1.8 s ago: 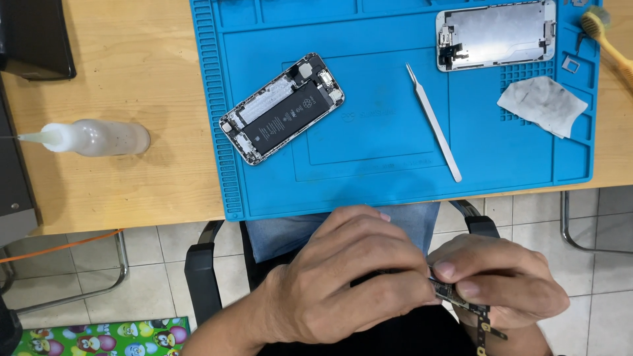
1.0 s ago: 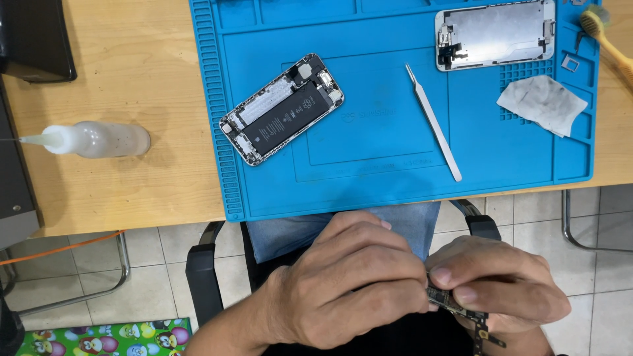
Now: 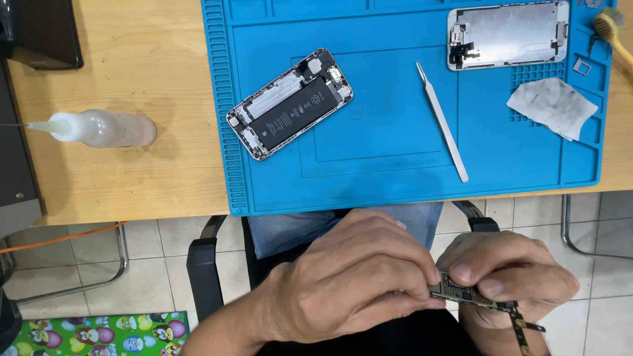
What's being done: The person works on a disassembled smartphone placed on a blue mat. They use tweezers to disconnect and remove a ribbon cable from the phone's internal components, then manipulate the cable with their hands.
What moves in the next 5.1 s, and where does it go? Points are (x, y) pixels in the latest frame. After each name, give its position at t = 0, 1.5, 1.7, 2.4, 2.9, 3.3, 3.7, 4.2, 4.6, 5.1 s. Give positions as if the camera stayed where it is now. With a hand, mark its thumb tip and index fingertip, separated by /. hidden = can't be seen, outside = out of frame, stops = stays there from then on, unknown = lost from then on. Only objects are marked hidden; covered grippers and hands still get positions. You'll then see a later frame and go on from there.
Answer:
phone logic board: (463, 293) (437, 309) (433, 310) (427, 308) (429, 264) (429, 258) (423, 258) stops
left hand: (433, 301)/(423, 291) (420, 327)/(434, 275) (419, 319)/(429, 282) (412, 312)/(424, 280) (417, 275)/(395, 202) (407, 268)/(414, 221) (413, 275)/(413, 238) (412, 267)/(410, 246) (407, 259)/(402, 247) (406, 263)/(405, 250)
right hand: (492, 297)/(496, 284) (458, 330)/(468, 329) (454, 331)/(466, 329) (442, 328)/(454, 329) (432, 279)/(430, 263) (434, 272)/(426, 266) (431, 271)/(426, 264) (425, 273)/(420, 265) (420, 272)/(414, 261) (422, 271)/(419, 261)

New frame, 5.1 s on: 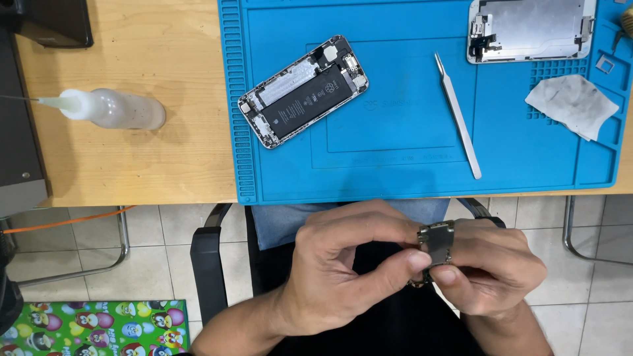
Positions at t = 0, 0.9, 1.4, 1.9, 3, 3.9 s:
phone logic board: (435, 253) (434, 266) (434, 265) (431, 264) (439, 271) (455, 258)
left hand: (425, 257)/(424, 244) (411, 259)/(423, 241) (423, 260)/(422, 246) (421, 258)/(420, 245) (427, 267)/(425, 259) (438, 260)/(430, 260)
right hand: (436, 267)/(432, 257) (442, 257)/(446, 239) (440, 263)/(450, 243) (436, 262)/(449, 243) (441, 271)/(452, 252) (431, 261)/(445, 242)

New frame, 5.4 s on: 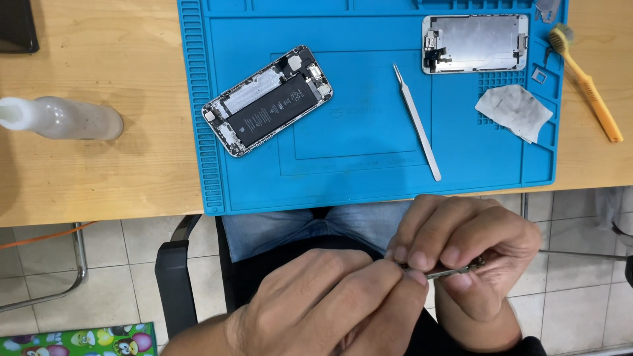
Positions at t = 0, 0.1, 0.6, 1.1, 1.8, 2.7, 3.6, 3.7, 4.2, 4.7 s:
phone logic board: (445, 273) (445, 273) (443, 274) (420, 219) (345, 114) (329, 106) (336, 107) stops
silver tweezers: (416, 122) (416, 122) (416, 122) (416, 122) (450, 134) (448, 147) (393, 184) (395, 185) (400, 191) (408, 189)
left hand: (408, 264)/(416, 278) (406, 265)/(416, 279) (411, 270)/(418, 282) (400, 258)/(395, 216) (343, 149)/(330, 135) (359, 231)/(389, 217) (303, 147)/(309, 132) (307, 148)/(311, 130) (308, 148)/(312, 131) (307, 139)/(310, 127)
right hand: (451, 274)/(450, 261) (452, 274)/(450, 262) (449, 270)/(448, 266) (406, 228)/(404, 209) (458, 112)/(442, 98) (486, 134)/(474, 135) (350, 158)/(346, 147) (350, 157)/(346, 148) (350, 158)/(349, 150) (356, 154)/(354, 151)

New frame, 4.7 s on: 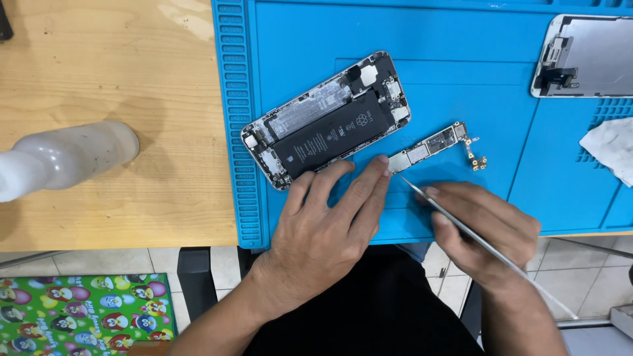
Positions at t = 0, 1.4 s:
phone logic board: (423, 149) (446, 156)
silver tweezers: (486, 244) (533, 160)
left hand: (379, 187)/(384, 171) (418, 168)/(453, 148)
right hand: (436, 207)/(430, 196) outside

